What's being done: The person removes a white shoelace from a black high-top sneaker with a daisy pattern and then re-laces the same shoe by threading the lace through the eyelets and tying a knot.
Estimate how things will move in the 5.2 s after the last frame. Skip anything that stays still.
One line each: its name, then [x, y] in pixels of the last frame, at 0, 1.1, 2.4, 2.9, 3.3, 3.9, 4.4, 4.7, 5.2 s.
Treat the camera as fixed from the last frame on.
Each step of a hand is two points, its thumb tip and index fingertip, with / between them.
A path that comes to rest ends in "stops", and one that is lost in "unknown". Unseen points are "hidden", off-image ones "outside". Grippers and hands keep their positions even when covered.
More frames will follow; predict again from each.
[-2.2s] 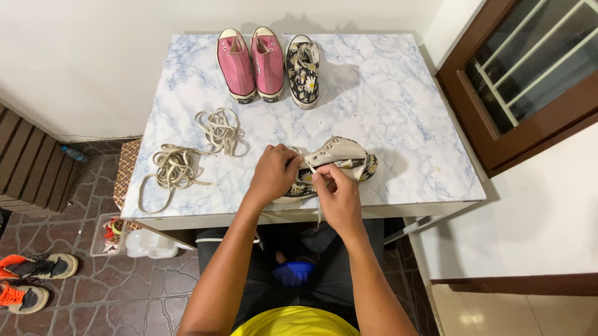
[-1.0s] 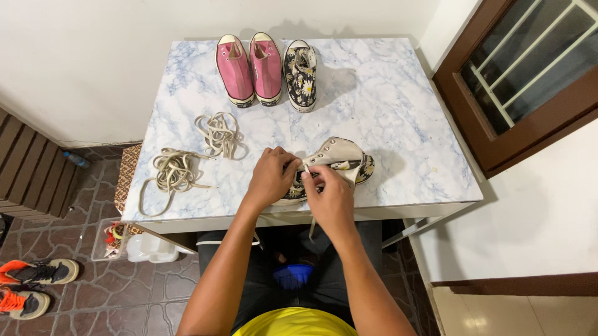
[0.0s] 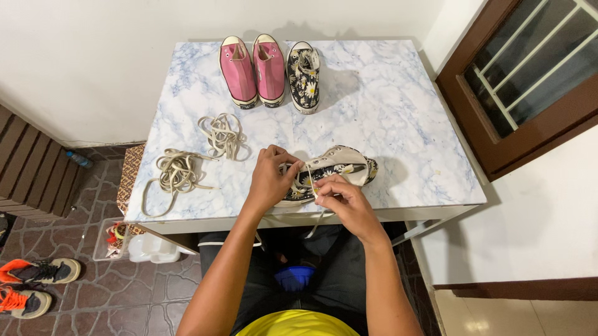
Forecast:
white shoelace: [313, 186] [313, 177] [313, 180] [306, 172] [306, 172] [310, 173] [311, 174] [308, 173] [303, 175]
left hand: [302, 164]/[297, 162] [293, 154]/[291, 156] [304, 167]/[294, 165] [299, 162]/[292, 165] [297, 158]/[290, 164] [299, 162]/[293, 167] [308, 174]/[292, 177] [301, 167]/[300, 174] [299, 165]/[302, 174]
right hand: [318, 199]/[320, 205] [315, 182]/[317, 189] [316, 189]/[317, 191] [306, 175]/[315, 173] [306, 173]/[312, 172] [317, 174]/[318, 177] [317, 175]/[318, 178] [317, 175]/[317, 177] [303, 186]/[305, 178]

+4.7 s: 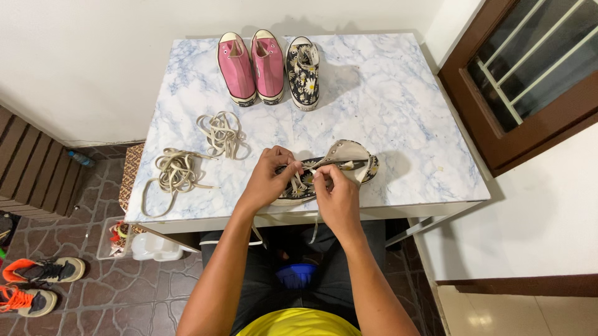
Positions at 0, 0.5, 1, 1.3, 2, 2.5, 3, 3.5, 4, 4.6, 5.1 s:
left hand: [300, 166]/[299, 172] [298, 163]/[301, 172] [302, 173]/[289, 167] [299, 176]/[293, 170] [296, 166]/[293, 170] [310, 183]/[294, 171] [308, 183]/[297, 171] [295, 168]/[293, 168] [294, 163]/[290, 164] [301, 165]/[296, 162] [299, 158]/[298, 165]
right hand: [317, 173]/[317, 175] [302, 184]/[304, 177] [303, 183]/[307, 179] [304, 185]/[307, 179] [318, 172]/[318, 171] [314, 175]/[316, 168] [319, 169]/[321, 173] [322, 169]/[321, 177] [315, 172]/[317, 173] [313, 169]/[314, 171] [317, 174]/[316, 177]

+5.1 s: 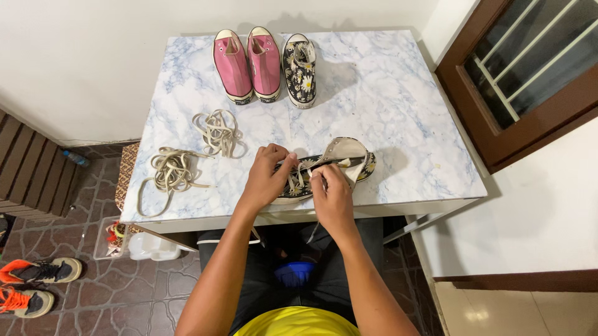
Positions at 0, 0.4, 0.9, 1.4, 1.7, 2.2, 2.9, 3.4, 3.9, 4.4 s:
left hand: [296, 156]/[295, 163] [298, 166]/[294, 166] [295, 162]/[291, 168] [307, 171]/[296, 167] [298, 165]/[294, 165] [304, 167]/[296, 165] [299, 157]/[293, 172] [294, 178]/[299, 161] [297, 176]/[302, 164] [299, 174]/[301, 166]

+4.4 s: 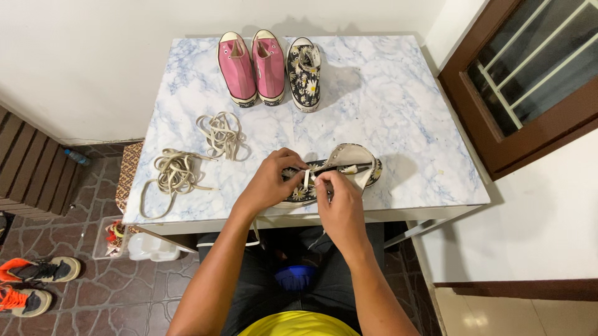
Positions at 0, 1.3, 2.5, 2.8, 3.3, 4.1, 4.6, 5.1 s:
black daisy-print high-top sneaker: [330, 175] [327, 176] [330, 184] [328, 186] [324, 195] [329, 196] [331, 184] [331, 184]
white shoelace: [309, 178] [323, 181] [314, 176] [314, 176] [310, 182] [320, 183] [309, 197] [292, 224]
left hand: [303, 176]/[305, 169] [301, 182]/[289, 183] [309, 187]/[296, 174] [302, 183]/[294, 172] [312, 189]/[305, 189] [323, 207]/[316, 194] [311, 219]/[319, 209] [294, 258]/[305, 231]
right hand: [317, 179]/[319, 180] [342, 213]/[353, 191] [365, 189]/[375, 168] [369, 185]/[367, 181] [338, 224]/[339, 223] [337, 221]/[347, 201] [365, 199]/[388, 175] [291, 288]/[284, 301]

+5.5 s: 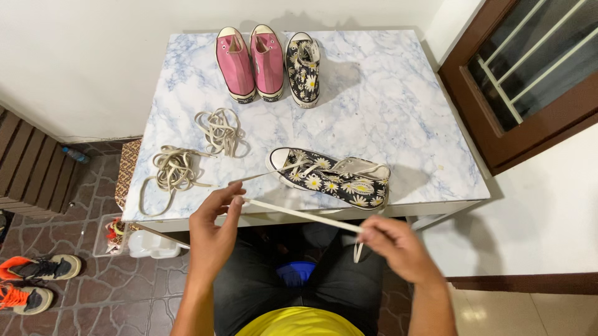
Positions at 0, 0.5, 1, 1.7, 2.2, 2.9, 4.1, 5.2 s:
black daisy-print high-top sneaker: [330, 178] [329, 176] [326, 166] [328, 170] [328, 170] [327, 167] [330, 172] [336, 160]
white shoelace: [285, 210] [332, 212] [336, 201] [305, 237] [299, 251] [314, 201] [311, 199] [318, 184]
left hand: [239, 199]/[241, 183] [315, 186]/[318, 167] [321, 186]/[315, 181] [290, 246]/[289, 259] [289, 265]/[286, 274] [309, 174]/[310, 168] [307, 173]/[305, 172] [311, 171]/[304, 165]
right hand: [367, 233]/[363, 242] [339, 202]/[360, 167] [351, 173]/[361, 160] [349, 240]/[344, 233] [383, 225]/[372, 216] [318, 180]/[319, 173] [314, 183]/[318, 186] [314, 204]/[322, 191]

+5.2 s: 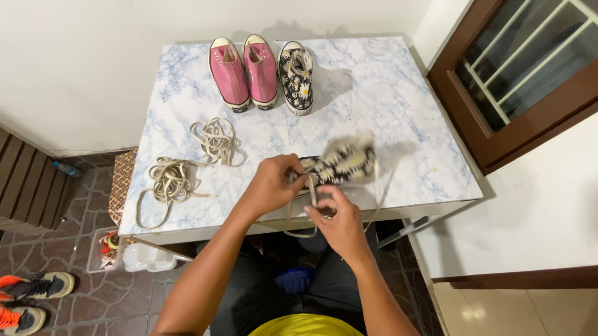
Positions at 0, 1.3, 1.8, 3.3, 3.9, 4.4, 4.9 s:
black daisy-print high-top sneaker: [329, 168] [267, 172] [263, 182] [269, 171] [274, 166] stops
white shoelace: [312, 191] [290, 186] [296, 184] [288, 171] [297, 168] stops
left hand: [305, 178]/[298, 172] [280, 178]/[277, 174] [281, 181]/[279, 174] [285, 179]/[284, 177] [296, 173]/[294, 170] [294, 175]/[292, 174] [296, 177]/[295, 177]
right hand: [310, 210]/[317, 197] [272, 212]/[298, 178] [295, 206]/[301, 164] [295, 173]/[297, 168] [302, 160]/[306, 157] stops

